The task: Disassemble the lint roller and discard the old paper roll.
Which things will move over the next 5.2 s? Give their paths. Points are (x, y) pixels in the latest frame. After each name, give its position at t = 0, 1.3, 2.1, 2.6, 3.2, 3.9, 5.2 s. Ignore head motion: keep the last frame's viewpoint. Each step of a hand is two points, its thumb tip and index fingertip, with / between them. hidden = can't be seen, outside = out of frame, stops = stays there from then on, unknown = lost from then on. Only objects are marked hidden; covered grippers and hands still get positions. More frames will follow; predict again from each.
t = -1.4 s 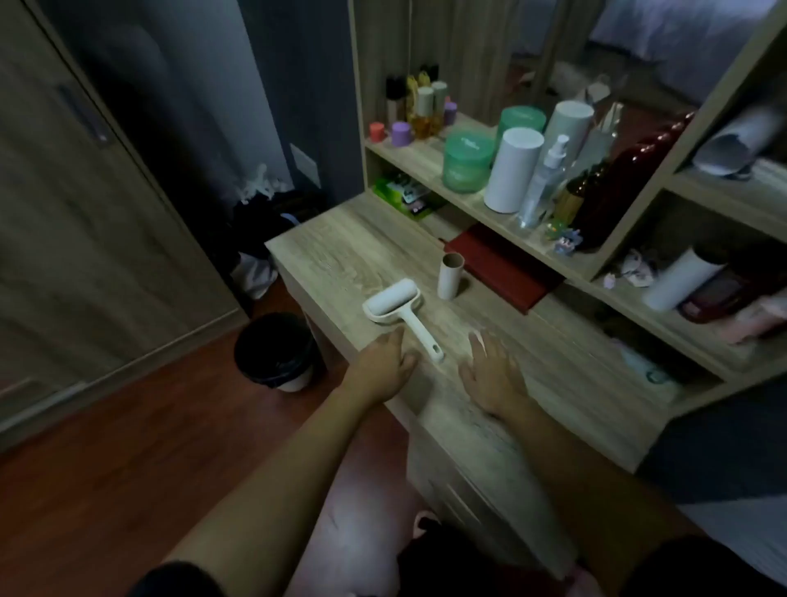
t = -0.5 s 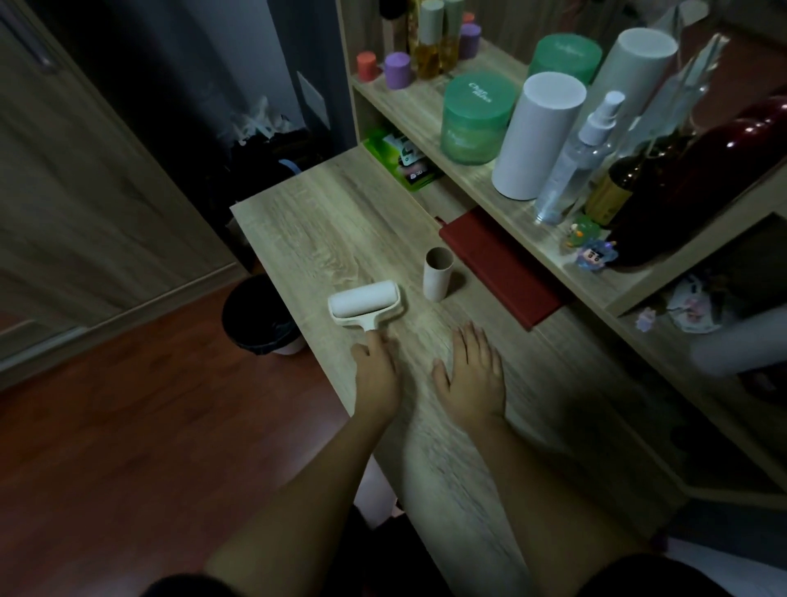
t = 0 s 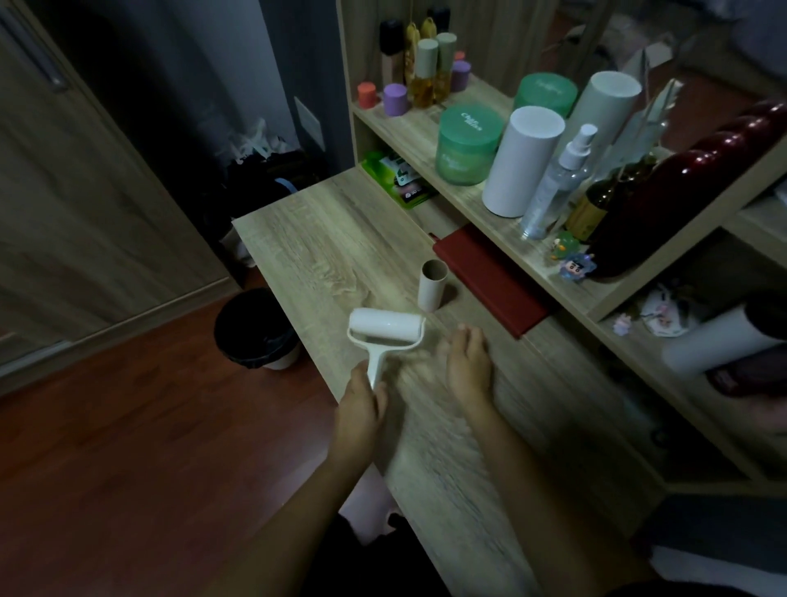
white lint roller handle: (378, 353) (451, 393) (442, 395) (437, 401) (436, 407) (450, 413) (461, 429)
old white paper roll: (386, 325) (450, 340) (447, 335) (445, 341) (433, 348) (430, 360) (409, 369)
left hand: (384, 380)/(370, 358) (430, 349)/(410, 327) (422, 333)/(416, 291) (422, 333)/(408, 298) (413, 330)/(400, 311) (409, 346)/(388, 341) (388, 356)/(372, 351)
right hand: (455, 322)/(451, 323) (479, 322)/(475, 323) (480, 321)/(472, 320) (478, 330)/(471, 330) (457, 337)/(454, 339) (475, 349)/(462, 334) (446, 359)/(438, 341)

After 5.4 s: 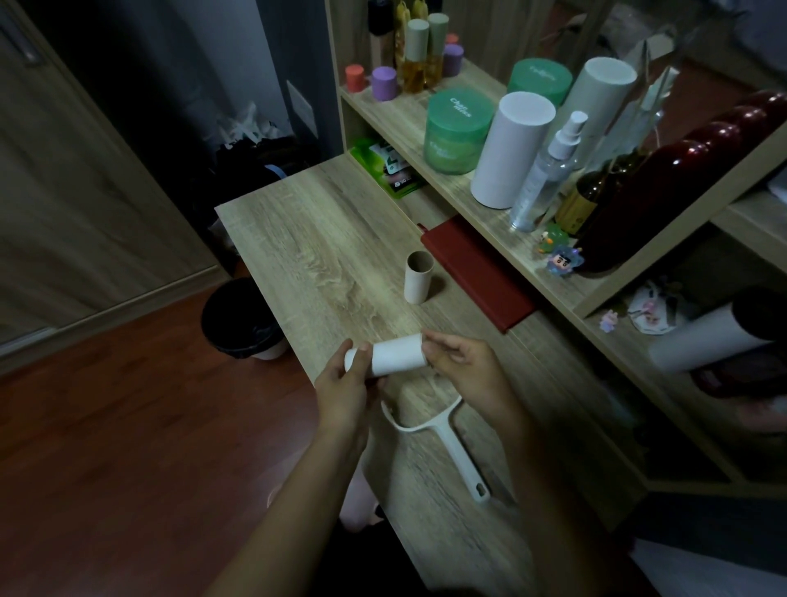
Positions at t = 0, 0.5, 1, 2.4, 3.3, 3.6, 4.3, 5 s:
old white paper roll: (387, 357) (380, 358) (386, 356) (388, 358) (416, 364) (419, 352) (448, 322) (401, 312)
round white end cap: hidden hidden hidden hidden hidden (375, 350) (375, 343) (389, 365)
left hand: (365, 346)/(351, 339) (359, 345)/(343, 333) (363, 340)/(351, 327) (368, 344)/(350, 331) (385, 347)/(384, 338) (378, 341)/(378, 329) (388, 340)/(382, 333) (347, 318)/(343, 301)
right hand: (422, 346)/(419, 329) (415, 348)/(411, 327) (427, 365)/(424, 331) (422, 337)/(413, 327) (430, 352)/(433, 348) (442, 338)/(436, 336) (445, 332)/(449, 325) (394, 321)/(401, 309)

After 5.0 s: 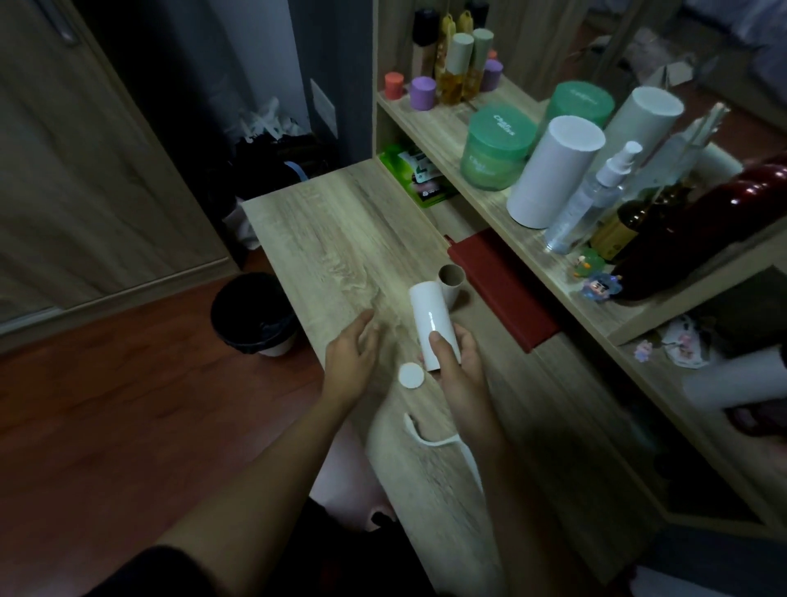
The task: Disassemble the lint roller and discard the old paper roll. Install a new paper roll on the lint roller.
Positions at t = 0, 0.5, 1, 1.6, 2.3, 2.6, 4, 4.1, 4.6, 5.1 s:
old white paper roll: (434, 325) (225, 259) (230, 280) (254, 316) (246, 298) (246, 298) hidden hidden hidden hidden
new white paper roll: (450, 283) (450, 283) hidden hidden hidden hidden (441, 291) (440, 292) (455, 292) (454, 300)
round white end cap: (411, 375) (411, 375) hidden hidden hidden hidden hidden (416, 367) (399, 341) (425, 291)
left hand: (376, 326)/(371, 309) (168, 259)/(184, 269) (186, 266)/(186, 273) (218, 305)/(213, 309) unknown
right hand: (430, 335)/(433, 322) (200, 258)/(227, 261) (219, 277)/(237, 281) (248, 317)/(262, 313) (228, 287)/(246, 283) (180, 222)/(205, 219) (429, 295)/(433, 257) (433, 296)/(433, 260) (469, 277)/(474, 275) (486, 280)/(466, 285)

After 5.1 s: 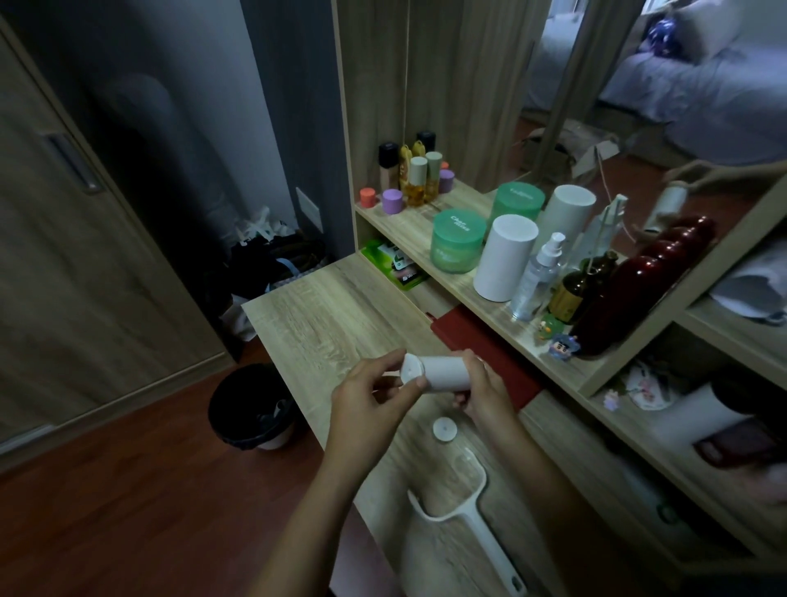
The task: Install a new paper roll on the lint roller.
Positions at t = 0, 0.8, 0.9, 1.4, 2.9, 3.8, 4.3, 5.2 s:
white lint roller handle: (470, 511) (470, 511) (470, 511) (470, 511) (470, 511) (470, 511) (470, 511) (460, 453)
new white paper roll: (440, 373) (421, 364) (405, 359) (386, 356) (395, 384) (391, 386) (391, 388) (383, 420)
round white end cap: (445, 428) (445, 428) (445, 428) (431, 419) (445, 387) (441, 394) (429, 386) (405, 451)
round white end cap: (411, 370) (390, 375) (369, 370) (353, 368) hidden hidden hidden hidden
left hand: (420, 379)/(408, 347) (401, 382)/(384, 351) (384, 375)/(365, 347) (364, 373)/(341, 343) (348, 380)/(363, 372) (359, 371)/(370, 361) (369, 379)/(370, 379) (371, 395)/(372, 394)
right hand: (463, 353)/(448, 358) (451, 331)/(429, 333) (452, 339)/(433, 341) (436, 415)/(432, 410) (444, 382)/(435, 355) (436, 380)/(423, 363) (468, 395)/(479, 384) (451, 402)/(450, 435)

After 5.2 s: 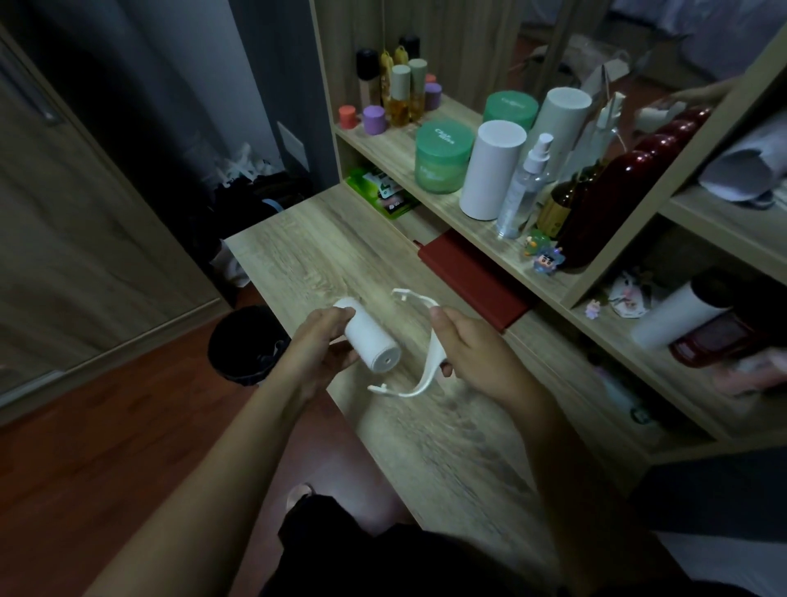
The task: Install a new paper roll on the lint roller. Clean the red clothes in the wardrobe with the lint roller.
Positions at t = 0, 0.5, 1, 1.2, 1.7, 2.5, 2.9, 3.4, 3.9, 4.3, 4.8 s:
white lint roller handle: (437, 352) (425, 353) (411, 350) (409, 354) (399, 347) (391, 334) (412, 310) (376, 299) (99, 244) outside (1, 73)
new white paper roll: (366, 335) (372, 343) (365, 329) (369, 328) (367, 317) (375, 288) (387, 266) (351, 259) (90, 210) outside (6, 55)
round white end cap: (387, 361) (374, 385) hidden hidden hidden hidden hidden hidden hidden hidden hidden
left hand: (354, 311)/(355, 311) (370, 319)/(376, 307) (393, 345)/(369, 302) (396, 347)/(373, 302) (390, 337)/(361, 293) (379, 302)/(377, 248) (324, 232)/(325, 209) (289, 262)/(288, 235) (5, 251)/(21, 220) outside outside
right hand: (431, 309)/(430, 342) (417, 310)/(419, 341) (410, 309)/(410, 340) (411, 309)/(410, 337) (406, 302)/(402, 323) (401, 329)/(374, 337) (426, 305)/(399, 313) (387, 295)/(366, 290) (101, 251)/(128, 266) outside (13, 85)/(27, 89)

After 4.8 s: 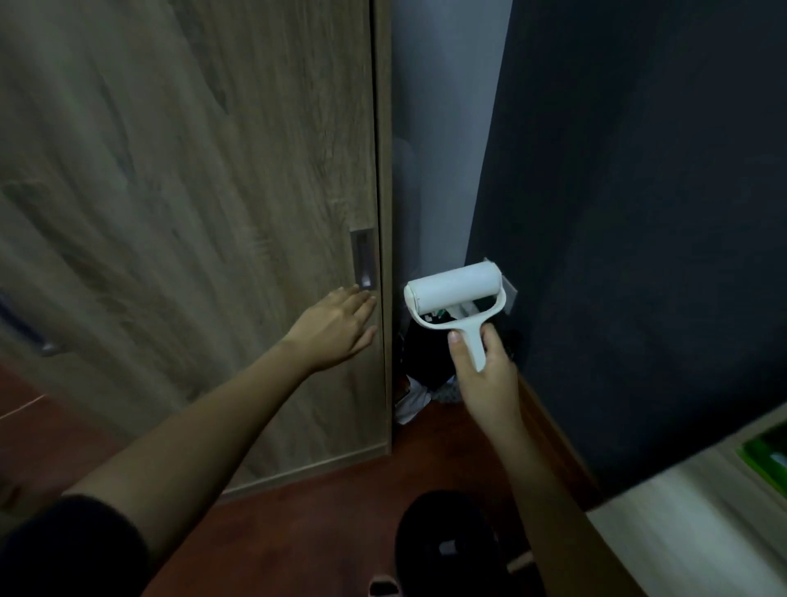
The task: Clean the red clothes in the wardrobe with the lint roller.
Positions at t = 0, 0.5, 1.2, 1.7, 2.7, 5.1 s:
white lint roller handle: (470, 327) (446, 251) (319, 242) (172, 262) (193, 237) (154, 295)
new white paper roll: (454, 287) (434, 220) (304, 207) (152, 225) (177, 201) (136, 287)
wooden sliding wardrobe door: (209, 246) (239, 231) (106, 237) outside outside outside
red polo shirt: hidden hidden hidden (75, 165) (80, 153) outside
left hand: (370, 325)/(360, 305) (366, 282)/(356, 282) (228, 304)/(219, 309) (58, 338)/(39, 344) (104, 186)/(77, 177) outside
right hand: (453, 327)/(455, 325) (431, 254)/(435, 261) (297, 249)/(305, 259) (154, 271)/(165, 280) (178, 247)/(185, 255) (142, 290)/(167, 300)

